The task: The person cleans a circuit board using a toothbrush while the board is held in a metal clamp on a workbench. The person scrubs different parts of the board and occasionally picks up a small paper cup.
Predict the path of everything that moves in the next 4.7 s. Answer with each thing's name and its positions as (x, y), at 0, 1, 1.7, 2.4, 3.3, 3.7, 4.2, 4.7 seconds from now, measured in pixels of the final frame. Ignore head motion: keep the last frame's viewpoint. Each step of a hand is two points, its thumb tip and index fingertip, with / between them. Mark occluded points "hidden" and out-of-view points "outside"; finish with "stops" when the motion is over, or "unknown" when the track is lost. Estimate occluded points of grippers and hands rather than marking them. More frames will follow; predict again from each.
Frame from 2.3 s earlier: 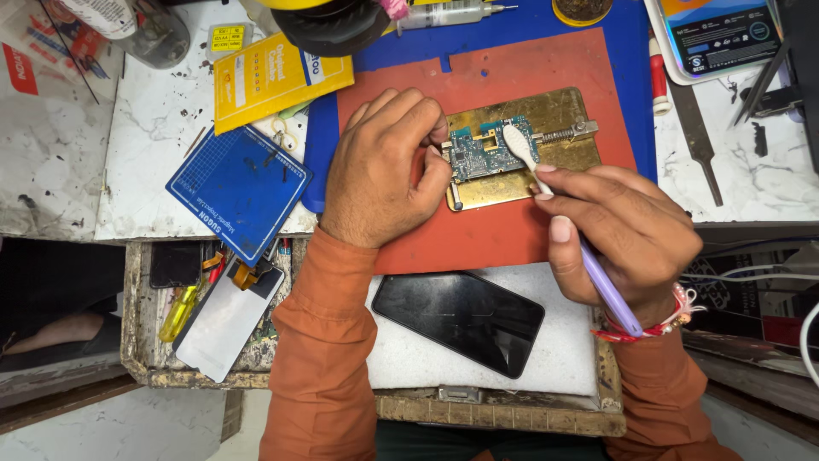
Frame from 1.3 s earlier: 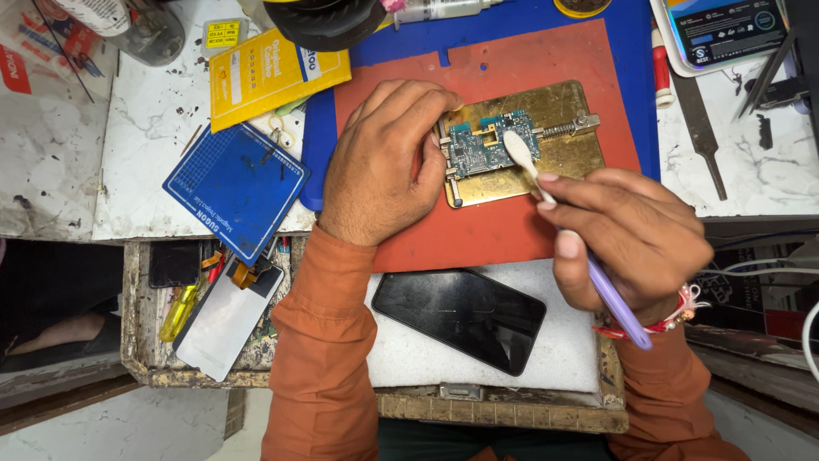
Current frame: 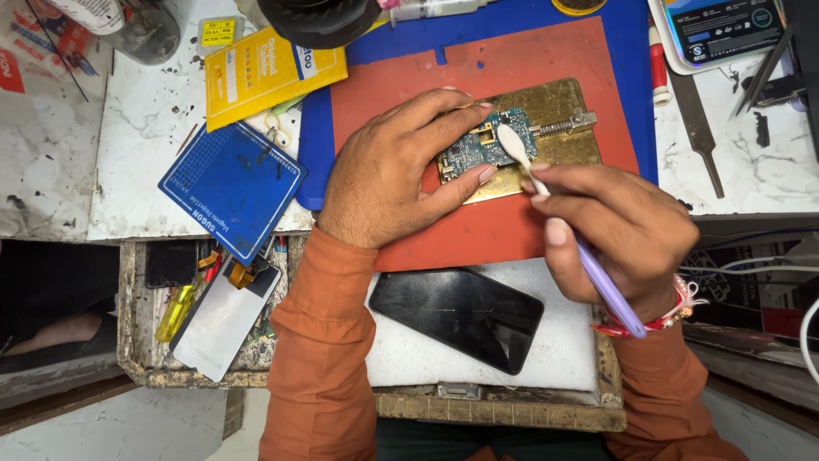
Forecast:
purple and white toothbrush: (571, 232) (574, 234) (574, 236) (576, 236) (605, 158) (607, 162) (610, 163) (573, 232)
left hand: (488, 173)/(486, 106) (490, 172)/(481, 113) (511, 176)/(507, 98) (509, 167)/(503, 107) (539, 180)/(526, 96) (539, 166)/(528, 112) (539, 172)/(540, 125) (470, 142)/(497, 73)
right hand: (549, 208)/(547, 196) (550, 211)/(547, 198) (547, 215)/(543, 199) (558, 217)/(554, 202) (576, 140)/(581, 117) (578, 140)/(581, 118) (586, 139)/(585, 115) (555, 207)/(544, 189)

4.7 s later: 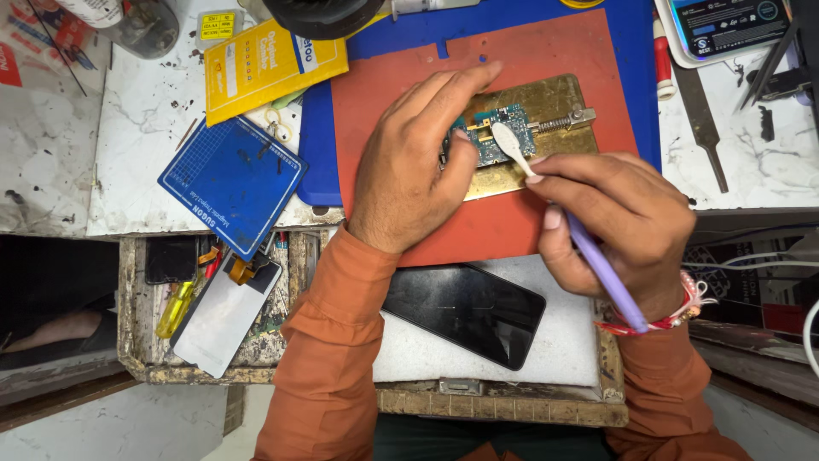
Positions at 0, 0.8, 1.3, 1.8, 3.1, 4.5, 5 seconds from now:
purple and white toothbrush: (571, 225) (572, 231) (566, 231) (559, 212) (546, 209) (565, 227) (562, 227)
left hand: (468, 136)/(494, 66) (430, 105)/(458, 73) (430, 108)/(457, 75) (435, 106)/(460, 72) (425, 92)/(446, 64) (412, 98)/(420, 71) (413, 97)/(422, 80)
right hand: (553, 200)/(542, 183) (550, 223)/(543, 175) (541, 224)/(538, 181) (530, 194)/(547, 192) (520, 209)/(541, 195) (559, 223)/(559, 207) (554, 219)/(550, 206)

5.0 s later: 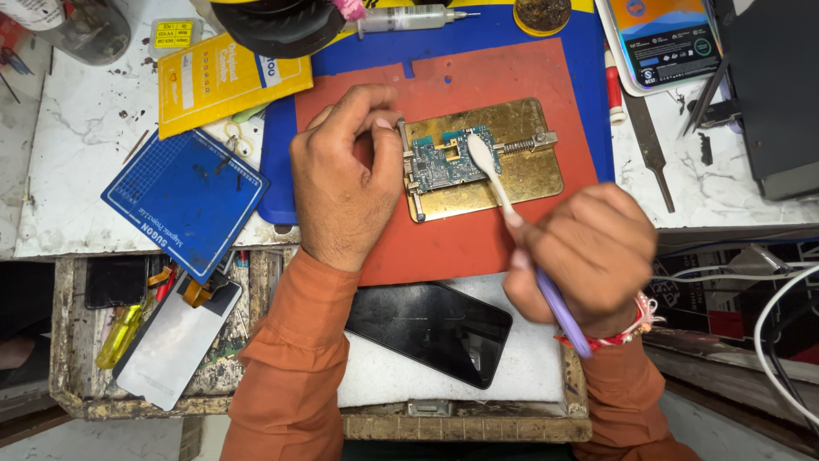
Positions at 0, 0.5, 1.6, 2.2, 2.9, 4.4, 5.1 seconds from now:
right hand: (521, 238)/(517, 225) (519, 239)/(514, 222) (523, 251)/(527, 240) (522, 241)/(520, 230) stops

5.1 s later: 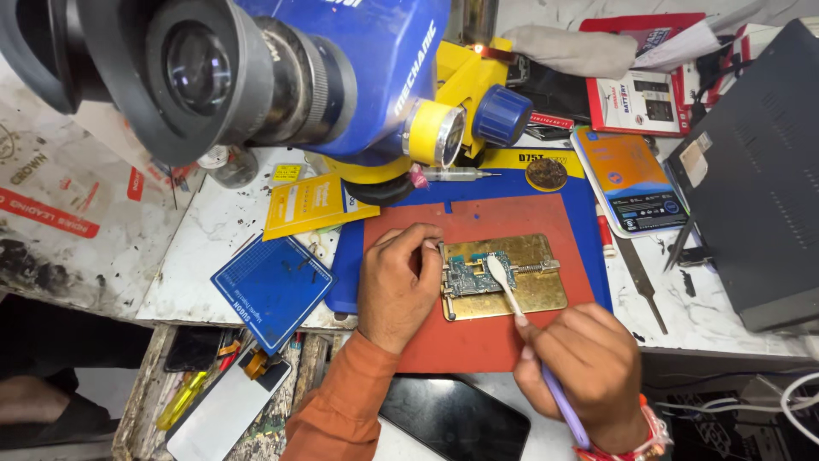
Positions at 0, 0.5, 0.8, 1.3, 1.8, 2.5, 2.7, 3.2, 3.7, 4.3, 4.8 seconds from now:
purple and white toothbrush: (536, 350) (540, 358) (544, 363) (544, 358) (545, 352) (547, 360) (535, 351) (535, 348) (531, 339) (542, 359) (531, 333)
right hand: (529, 334)/(530, 333) (537, 349)/(531, 335) (540, 352)/(532, 338) (538, 350)/(535, 341) (540, 341)/(535, 327) (539, 349)/(532, 338) (530, 349)/(526, 332) (533, 343)/(525, 323) (529, 327)/(522, 320) (540, 349)/(529, 331) (525, 330)/(520, 320)

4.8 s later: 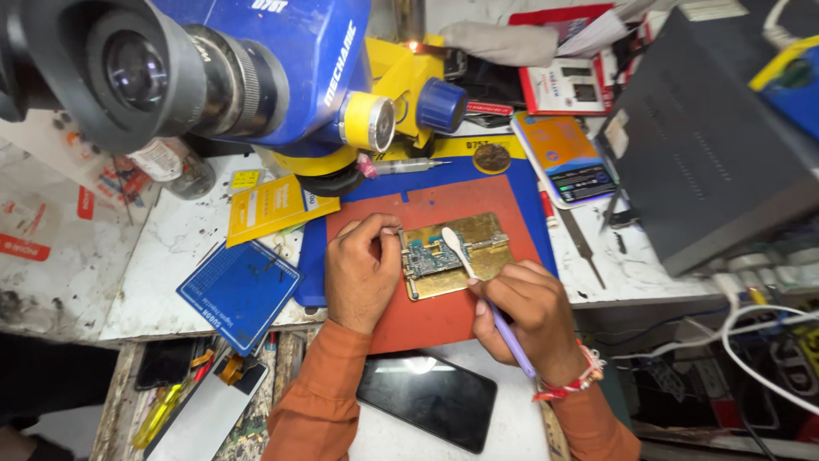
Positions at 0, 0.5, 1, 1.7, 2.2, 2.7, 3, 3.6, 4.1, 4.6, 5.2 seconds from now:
purple and white toothbrush: (488, 302) (485, 298) (483, 306) (482, 312) (482, 304) (480, 320) (476, 316) (487, 321) (485, 316) (479, 317) (465, 320)
left hand: (387, 228)/(394, 223) (388, 225)/(394, 220) (391, 228)/(397, 219) (393, 237)/(394, 223) (390, 236)/(392, 219) (391, 240)/(394, 230) stops
right hand: (483, 301)/(477, 292) (484, 302)/(479, 290) (482, 318)/(475, 291) (476, 314)/(476, 293) (475, 306)/(476, 284) (473, 319)/(470, 298) (470, 318)/(468, 296) (481, 320)/(480, 300) (476, 316)/(477, 297) (471, 319)/(472, 298) (460, 323)/(459, 298)

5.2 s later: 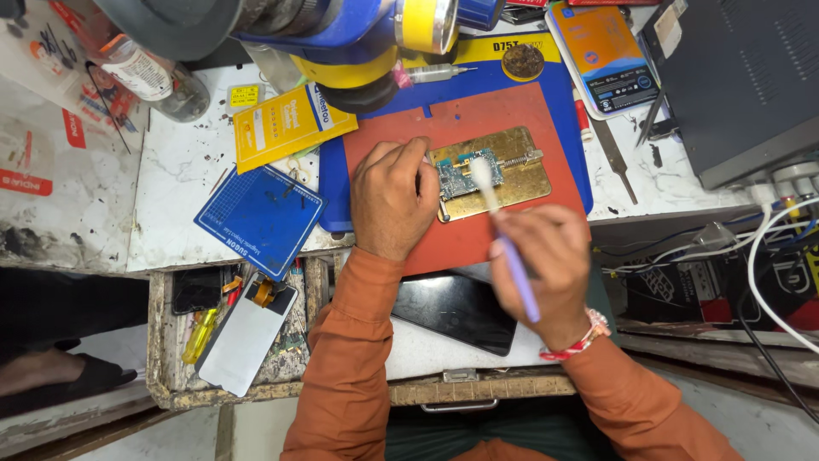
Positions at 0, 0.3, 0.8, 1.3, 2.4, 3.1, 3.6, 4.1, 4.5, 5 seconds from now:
purple and white toothbrush: (504, 238) (494, 241) (498, 241) (499, 238) (510, 250) (504, 252) (506, 246) (510, 232) (520, 228) (522, 234)
left hand: (423, 160)/(425, 143) (423, 161)/(428, 144) (424, 161)/(428, 144) (423, 163)/(427, 146) (422, 162)/(425, 142) (424, 160)/(427, 142) (423, 155)/(426, 135) (425, 149)/(428, 132) stops
right hand: (498, 242)/(499, 216) (488, 248)/(489, 224) (493, 248)/(493, 225) (495, 244)/(494, 220) (504, 251)/(507, 232) (499, 256)/(499, 232) (499, 248)/(500, 224) (504, 239)/(507, 214) (513, 236)/(520, 204) (513, 235)/(522, 204)

